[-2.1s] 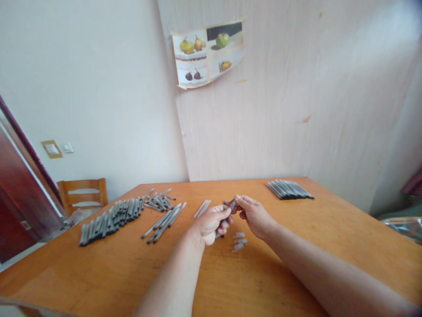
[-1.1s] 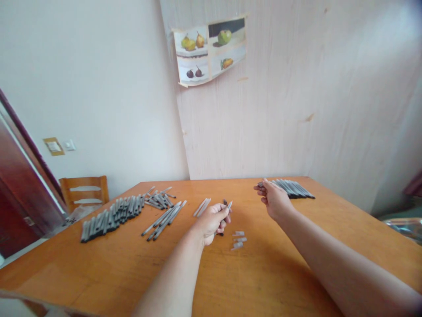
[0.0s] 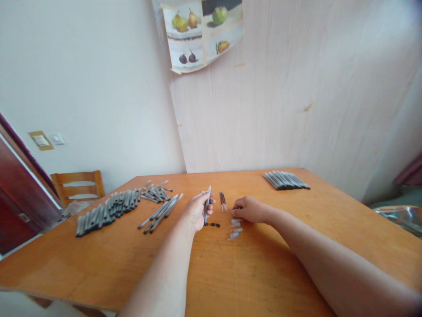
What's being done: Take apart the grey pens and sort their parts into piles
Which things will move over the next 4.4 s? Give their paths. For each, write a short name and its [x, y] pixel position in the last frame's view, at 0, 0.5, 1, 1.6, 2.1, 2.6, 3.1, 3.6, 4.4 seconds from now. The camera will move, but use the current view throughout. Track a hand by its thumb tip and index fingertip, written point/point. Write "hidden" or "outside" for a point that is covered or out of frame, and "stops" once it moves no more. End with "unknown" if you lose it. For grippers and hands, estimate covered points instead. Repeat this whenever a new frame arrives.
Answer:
grey pen barrel: [207, 204] [208, 199] [210, 192] [209, 190] [209, 190] [207, 191] stops
black pen tip: hidden [214, 214] [222, 204] stops
right hand: [233, 214]/[236, 217] [225, 211]/[230, 216] [221, 207]/[223, 214] [223, 203]/[225, 210] [225, 205]/[225, 208] [222, 206]/[225, 204] [223, 204]/[225, 207] [224, 203]/[225, 211] [223, 206]/[225, 206]

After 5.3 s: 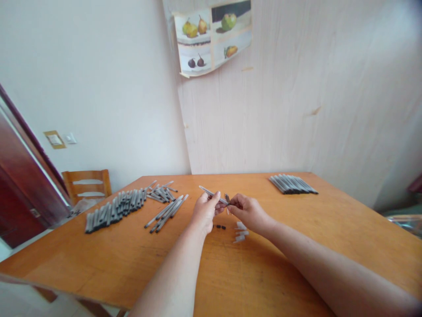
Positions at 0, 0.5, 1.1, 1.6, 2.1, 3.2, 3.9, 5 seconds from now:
grey pen barrel: [214, 195] [213, 195] [208, 196] [205, 197] [205, 197] [207, 197] [188, 197] hidden
black pen tip: [228, 204] [228, 204] [230, 203] [236, 207] [240, 214] [227, 226] stops
left hand: [222, 192]/[218, 197] [220, 191]/[217, 197] [214, 192]/[214, 196] [211, 193]/[212, 196] [212, 193]/[212, 196] [214, 192]/[214, 197] [193, 190]/[193, 196] unknown
right hand: [230, 208]/[231, 210] [230, 207]/[232, 210] [231, 207]/[232, 209] [238, 210]/[238, 212] [243, 217]/[243, 219] [232, 210]/[233, 212] [241, 204]/[242, 209] [240, 208]/[241, 212]

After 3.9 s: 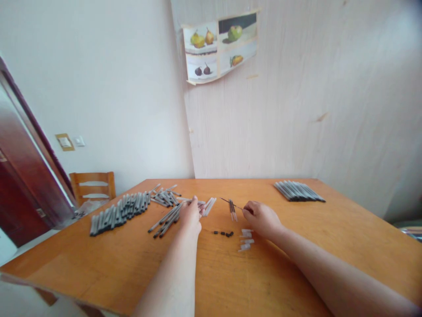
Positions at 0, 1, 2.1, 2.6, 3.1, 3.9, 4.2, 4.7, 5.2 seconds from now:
grey pen barrel: [193, 203] hidden [204, 207] stops
grey pen barrel: [183, 211] [183, 211] [183, 211] [183, 211] [183, 211] [184, 210] [186, 210] [188, 212] [212, 197]
clear pen cap: [190, 202] [190, 202] [190, 202] [190, 202] [190, 202] [190, 202] [192, 203] [194, 204] [216, 185]
right hand: [246, 211]/[247, 216] [245, 215]/[245, 218] [249, 214]/[245, 215] [250, 212]/[245, 214] [250, 212]/[245, 214] [249, 213]/[245, 214] [249, 213]/[245, 214] [249, 213]/[245, 214] [246, 204]/[241, 206]

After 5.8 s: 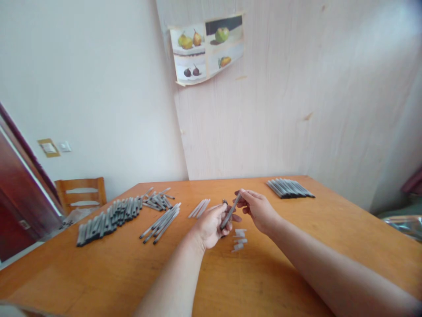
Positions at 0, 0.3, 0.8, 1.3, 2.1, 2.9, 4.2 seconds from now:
grey pen barrel: [230, 212] [229, 212] [235, 207] [237, 206] [237, 207] [213, 204] [214, 199]
clear pen cap: [239, 195] [238, 195] [241, 192] [242, 192] [243, 192] [248, 222] hidden
black pen tip: [222, 227] [220, 229] hidden hidden hidden hidden [225, 212]
left hand: [228, 205]/[233, 211] [229, 204]/[235, 212] [237, 206]/[238, 214] [239, 206]/[239, 214] [241, 207]/[243, 216] [215, 200]/[219, 202] [216, 199]/[217, 198]
right hand: [241, 191]/[236, 196] [241, 191]/[236, 194] [243, 189]/[238, 192] [244, 188]/[240, 191] [250, 183]/[247, 187] [245, 219]/[245, 221] [223, 216]/[226, 223]

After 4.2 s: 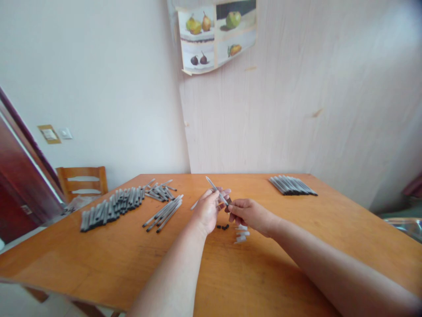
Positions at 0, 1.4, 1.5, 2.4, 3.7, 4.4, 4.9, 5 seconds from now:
right hand: [227, 208]/[229, 215] [232, 202]/[232, 209] [233, 199]/[232, 209] [230, 205]/[233, 208] [231, 206]/[232, 209] [233, 201]/[233, 206] [233, 206]/[234, 207] [233, 206]/[234, 207]

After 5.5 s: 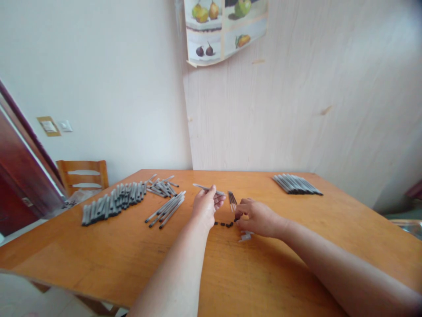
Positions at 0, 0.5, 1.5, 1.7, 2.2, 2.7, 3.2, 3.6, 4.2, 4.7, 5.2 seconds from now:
grey pen barrel: [210, 190] [210, 189] [203, 187] [189, 187] [192, 186] [202, 189] [203, 189] [202, 189] [197, 188] [195, 185] [196, 194]
black pen tip: [236, 218] [237, 226] stops
black ink refill: hidden hidden [226, 198] [226, 197] [237, 195] [238, 197] [237, 198] stops
left hand: [216, 185]/[216, 191] [218, 185]/[217, 191] [212, 185]/[210, 189] [199, 183]/[199, 187] [201, 183]/[201, 188] [210, 187]/[209, 192] [211, 189]/[209, 193] [211, 190]/[209, 193] [208, 191]/[205, 192] [201, 195]/[199, 194] [193, 200]/[194, 201]
right hand: [241, 222]/[238, 221] [240, 225]/[238, 224] [240, 205]/[242, 208] [243, 205]/[244, 208] [251, 203]/[251, 206] [251, 204]/[252, 208] [248, 207]/[249, 209] [247, 206]/[250, 212] [246, 209]/[246, 213] stops

